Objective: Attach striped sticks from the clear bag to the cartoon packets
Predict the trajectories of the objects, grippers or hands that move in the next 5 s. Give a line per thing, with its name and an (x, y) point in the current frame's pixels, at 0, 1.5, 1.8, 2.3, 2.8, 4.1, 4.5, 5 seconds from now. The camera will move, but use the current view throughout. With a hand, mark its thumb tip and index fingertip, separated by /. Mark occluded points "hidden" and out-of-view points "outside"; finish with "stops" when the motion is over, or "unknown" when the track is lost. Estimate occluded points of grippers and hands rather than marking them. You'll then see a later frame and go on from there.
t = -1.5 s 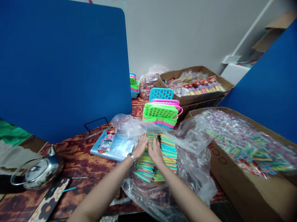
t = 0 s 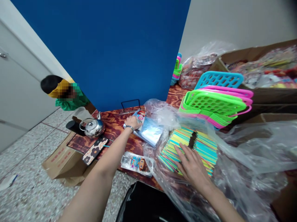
stack of red-haired cartoon packets: (139, 118) (150, 137) (153, 132) (147, 143) (151, 139) (155, 144) (151, 149) (148, 145)
left hand: (143, 123)/(137, 119) (138, 121)/(135, 118) (138, 121)/(136, 120) (150, 137)/(147, 137) (150, 136)/(146, 135) (147, 136)/(151, 134) (149, 137)/(163, 139) (143, 134)/(158, 134)
right hand: (177, 160)/(175, 146) (157, 130)/(158, 136) (160, 126)/(160, 134) (149, 139)/(154, 136) (163, 127)/(165, 134) (160, 141)/(159, 136) (153, 144)/(150, 134) (150, 142)/(150, 129)

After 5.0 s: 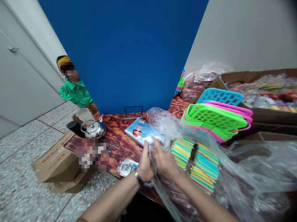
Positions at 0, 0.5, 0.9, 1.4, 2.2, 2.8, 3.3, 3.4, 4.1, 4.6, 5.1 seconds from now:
stack of red-haired cartoon packets: (153, 154) (153, 153) (171, 148) (174, 144) (192, 173) (221, 188) outside outside outside (259, 214) (264, 220)
cartoon packet with blue trim: (139, 129) (139, 129) (140, 128) (139, 141) (136, 175) (125, 164) stops
right hand: (155, 150)/(155, 137) (154, 151)/(154, 137) (176, 139)/(174, 133) (175, 134)/(169, 135) (188, 155)/(185, 163) (207, 173)/(198, 172) (203, 190)/(198, 167) (206, 189)/(199, 167) (288, 221)/(277, 196) (253, 204)/(258, 195) (251, 207)/(253, 200)

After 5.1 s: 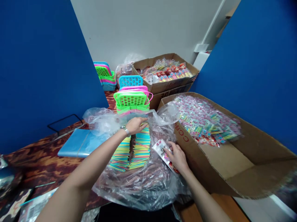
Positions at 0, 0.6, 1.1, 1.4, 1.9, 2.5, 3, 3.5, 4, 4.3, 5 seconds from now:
stack of red-haired cartoon packets: (165, 154) (162, 149) (151, 154) (146, 150) (150, 153) (150, 153) (161, 150) (167, 153) (173, 149) (165, 148) (165, 153)
single red-haired cartoon packet: hidden hidden hidden (142, 170) (136, 174) (133, 166) (134, 175) (136, 178) (136, 177) (136, 178) (138, 173)
left hand: (147, 124)/(148, 120) (143, 174)/(147, 169) (148, 153)/(150, 150) (143, 163)/(143, 170) (141, 170)/(136, 170) (130, 163)/(136, 162) (136, 165)/(133, 169) (137, 167)/(134, 171) (137, 167)/(136, 170) (137, 167)/(136, 169) (138, 164)/(131, 149)
right hand: (167, 148)/(168, 143) (168, 141)/(168, 139) (163, 142)/(161, 139) (148, 155)/(152, 158) (144, 155)/(142, 154) (142, 159)/(141, 157) (166, 158)/(164, 146) (169, 152)/(165, 144) (172, 145)/(170, 143) (171, 144)/(168, 139) (172, 145)/(172, 146)

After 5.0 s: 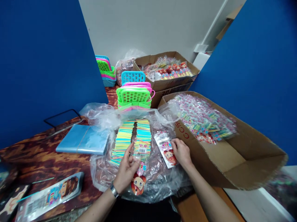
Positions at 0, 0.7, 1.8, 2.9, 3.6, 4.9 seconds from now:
single red-haired cartoon packet: (141, 168) (149, 175) (144, 169) (145, 174) (145, 173) (141, 174)
left hand: (140, 159)/(133, 145) (150, 156)/(152, 162) (145, 157)/(143, 166) (147, 165)/(143, 169) (147, 163)/(148, 161) (143, 166)/(143, 164)
right hand: (172, 142)/(171, 143) (165, 150)/(164, 144) (153, 171)/(146, 164) (153, 156)/(161, 163) (159, 154)/(157, 144) (145, 153)/(150, 158)

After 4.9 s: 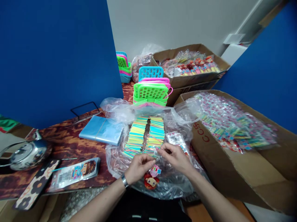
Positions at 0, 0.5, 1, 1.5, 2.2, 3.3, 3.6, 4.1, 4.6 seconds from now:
single red-haired cartoon packet: (153, 169) (147, 172) (145, 180) (146, 177) (142, 160) (152, 168) (150, 170) (147, 173) (146, 173)
small bunch of striped sticks: hidden hidden hidden (155, 138) (155, 141) (159, 135) (158, 144) (155, 151) (155, 151)
left hand: (156, 162)/(155, 161) (151, 165)/(144, 166) (150, 173)/(143, 174) (151, 169)/(145, 170) (142, 154)/(139, 157) (150, 158)/(150, 157) (148, 160)/(148, 158) (145, 161)/(146, 160) (144, 162)/(145, 162)
right hand: (158, 149)/(163, 156) (158, 138)/(158, 139) (156, 141)/(156, 138) (158, 138)/(156, 141) (154, 143)/(155, 147) (157, 136)/(153, 138) (154, 147)/(150, 146) (152, 152)/(149, 150) (151, 152)/(147, 151)

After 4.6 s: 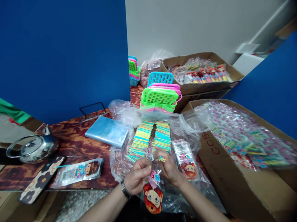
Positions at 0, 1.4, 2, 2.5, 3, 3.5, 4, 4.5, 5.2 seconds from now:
single red-haired cartoon packet: (153, 181) (155, 179) (156, 180) (153, 166) (155, 166) (151, 163) (151, 157) (150, 162) (146, 169)
small bunch of striped sticks: (162, 158) (164, 159) (165, 159) (181, 140) (171, 145) (161, 149) (153, 154) (151, 161) (147, 167)
left hand: (152, 169)/(152, 169) (154, 167)/(155, 167) (155, 169)/(155, 168) (152, 159)/(148, 163) (156, 163)/(151, 165) (154, 160)/(150, 162) (151, 158)/(153, 159) (108, 145)/(113, 134) (107, 140)/(112, 135)
right hand: (158, 159)/(154, 157) (160, 159)/(157, 157) (161, 160)/(157, 158) (178, 138)/(173, 141) unknown

